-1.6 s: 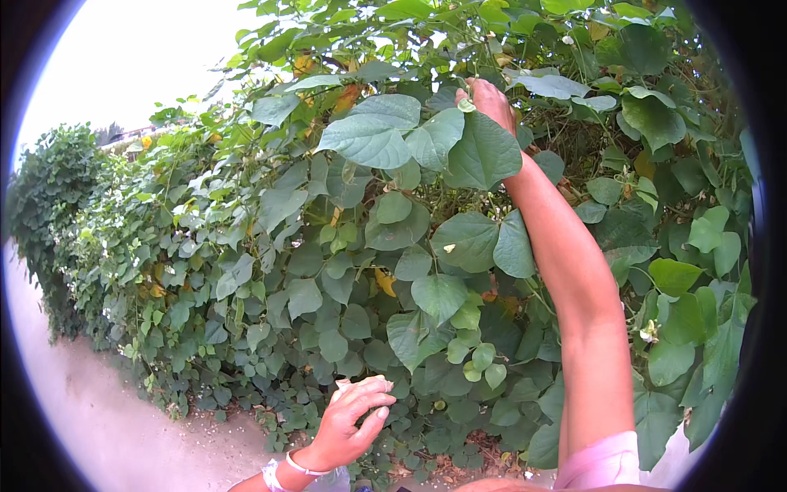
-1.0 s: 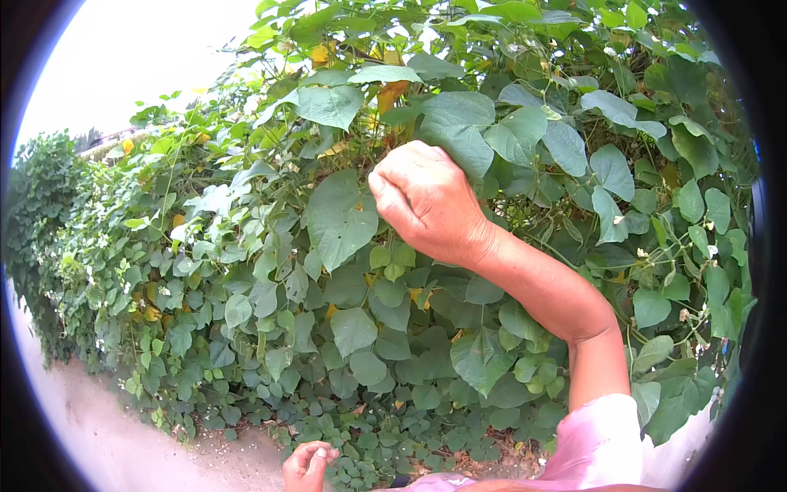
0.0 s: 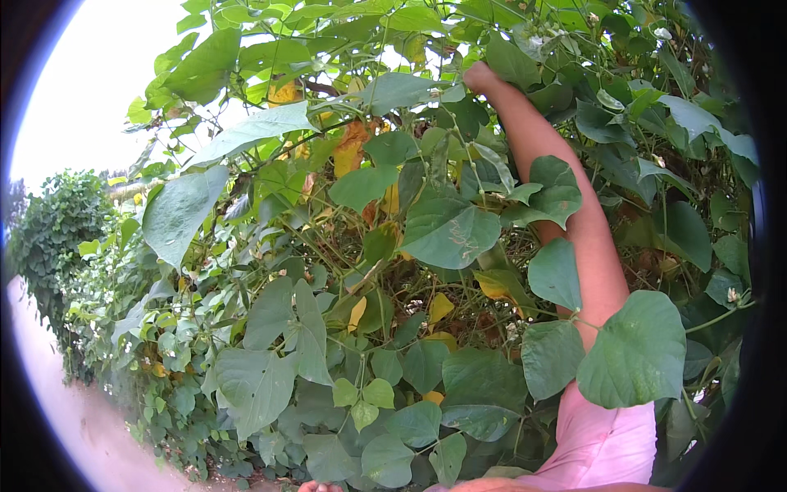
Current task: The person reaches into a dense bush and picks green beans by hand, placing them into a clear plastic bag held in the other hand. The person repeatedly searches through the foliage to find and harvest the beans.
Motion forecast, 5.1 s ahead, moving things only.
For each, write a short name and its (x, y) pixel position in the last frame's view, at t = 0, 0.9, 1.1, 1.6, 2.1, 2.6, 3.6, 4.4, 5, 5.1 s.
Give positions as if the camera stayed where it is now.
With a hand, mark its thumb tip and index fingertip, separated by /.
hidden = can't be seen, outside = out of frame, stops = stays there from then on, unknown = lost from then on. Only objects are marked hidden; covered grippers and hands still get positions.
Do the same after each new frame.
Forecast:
left hand: (327, 489)/(329, 485) (342, 489)/(344, 488) outside (345, 490)/(348, 489) (344, 488)/(351, 488) (350, 481)/(356, 482) (345, 473)/(351, 475) (341, 473)/(348, 475) stops
right hand: (458, 77)/(461, 78) (444, 67)/(453, 68) (439, 63)/(445, 68) (454, 70)/(456, 68) (455, 65)/(458, 67) (456, 67)/(455, 66) (458, 67)/(462, 70) (470, 34)/(470, 35) stops

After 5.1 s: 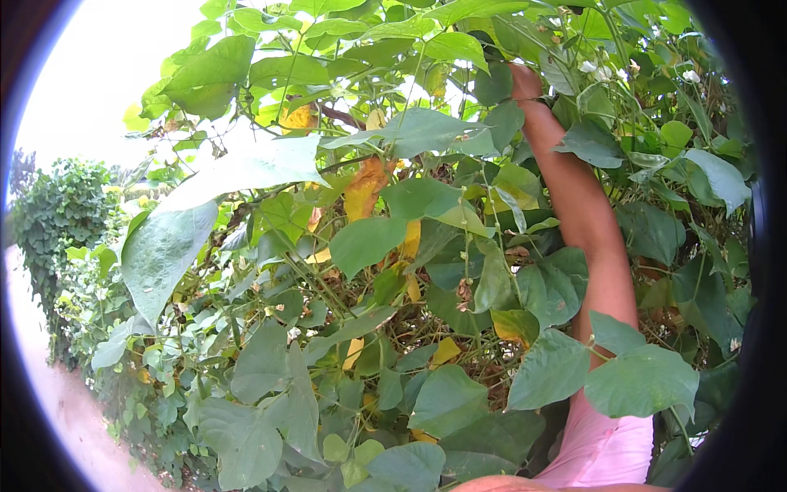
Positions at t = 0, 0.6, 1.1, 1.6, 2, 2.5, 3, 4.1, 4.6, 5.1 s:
handful of green bean pods: hidden hidden hidden hidden hidden hidden (186, 475) outside outside outside
right hand: (490, 71)/(492, 66) (493, 79)/(495, 74) (490, 83)/(492, 81) (493, 91)/(502, 90) (502, 94)/(501, 92) (503, 87)/(500, 65) outside outside outside outside

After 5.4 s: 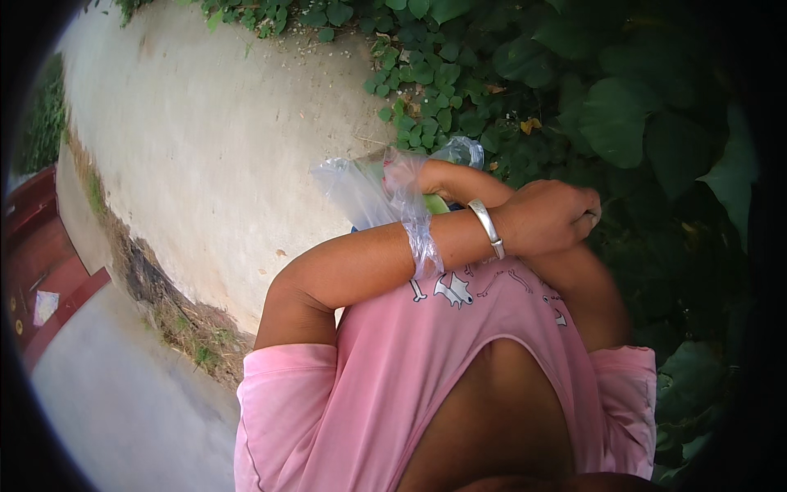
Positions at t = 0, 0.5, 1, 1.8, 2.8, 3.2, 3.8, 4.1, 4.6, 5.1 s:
clear plastic bag: (369, 187) (390, 188) (390, 129) (321, 159) (651, 421) (664, 415) (652, 378) (657, 409) (406, 381) (371, 310)
left hand: (589, 224)/(588, 217) (555, 199)/(559, 201) (539, 129)/(545, 137) (469, 144)/(481, 150) unknown
right hand: (388, 192)/(385, 192) (408, 173)/(409, 169) (606, 378)/(624, 325) unknown

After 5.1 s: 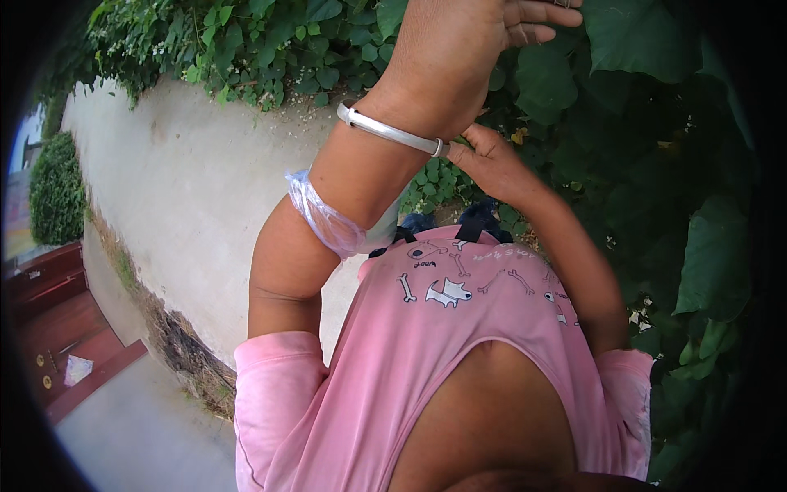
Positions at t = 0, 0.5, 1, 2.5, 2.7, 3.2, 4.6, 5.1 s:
clear plastic bag: (374, 231) (384, 237) (468, 236) (654, 36) hidden hidden hidden hidden
left hand: outside (572, 5)/(595, 32) (638, 26)/(647, 46) unknown
right hand: (443, 143)/(429, 124) (409, 200)/(400, 183) (616, 370)/(646, 300) unknown

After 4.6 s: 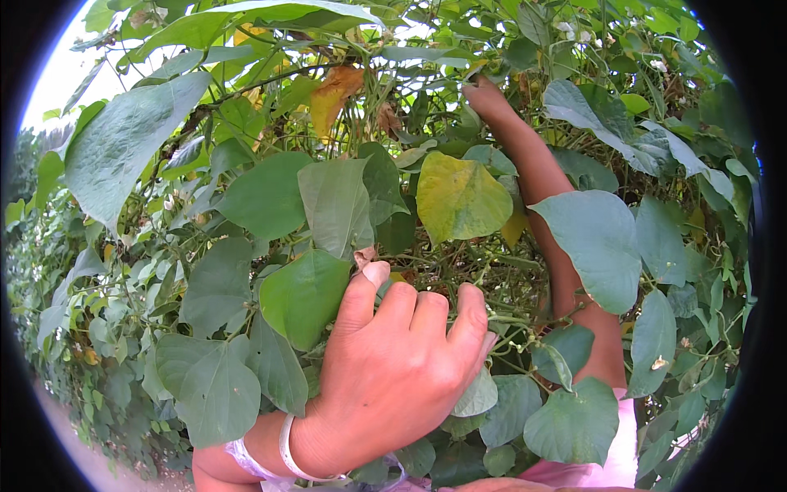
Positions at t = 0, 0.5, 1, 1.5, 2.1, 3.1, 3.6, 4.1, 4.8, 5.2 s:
handful of green bean pods: hidden hidden hidden hidden (444, 93) (451, 111) (456, 113) (446, 119) hidden hidden
left hand: (464, 340)/(464, 299) (460, 354)/(464, 304) (453, 350)/(451, 312) (451, 359)/(461, 310) (454, 357)/(465, 313) (459, 364)/(471, 323) (470, 373)/(480, 330) (464, 378)/(473, 335) (453, 384)/(465, 337) (445, 356)/(445, 315)
right hand: (460, 90)/(464, 79) (431, 100)/(431, 95) (423, 106)/(427, 103) (418, 89)/(415, 94) (464, 78)/(446, 77) (452, 83)/(446, 87) (455, 96)/(449, 92) (445, 94)/(441, 95) (417, 86)/(411, 83) (405, 74)/(406, 78)

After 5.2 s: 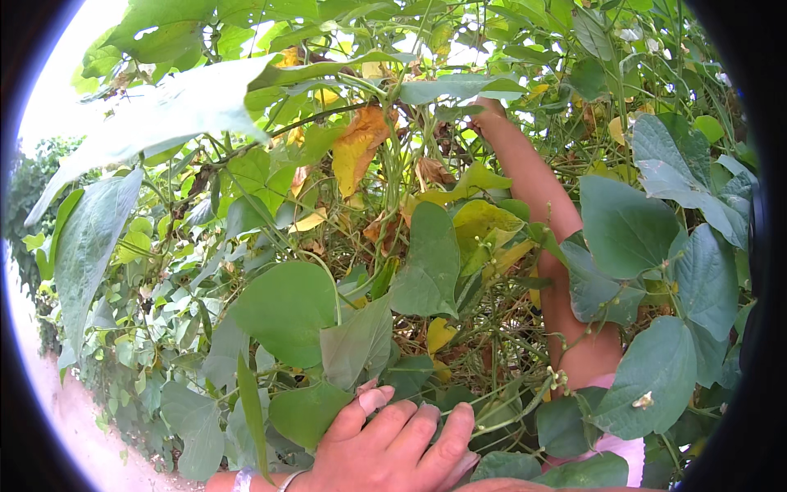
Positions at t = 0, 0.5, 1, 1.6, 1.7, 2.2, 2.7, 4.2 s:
left hand: (465, 451)/(471, 413) (467, 444)/(471, 403) (467, 437)/(470, 401) (464, 456)/(476, 411) (456, 454)/(471, 414) (471, 460)/(485, 419) (479, 470)/(498, 428) (467, 472)/(484, 438)
right hand: (462, 106)/(464, 111) (468, 95)/(464, 96) (472, 98)/(471, 101) (478, 99)/(478, 104) (482, 96)/(482, 102) (493, 87)/(492, 91) (491, 95)/(489, 101) (492, 76)/(494, 78)

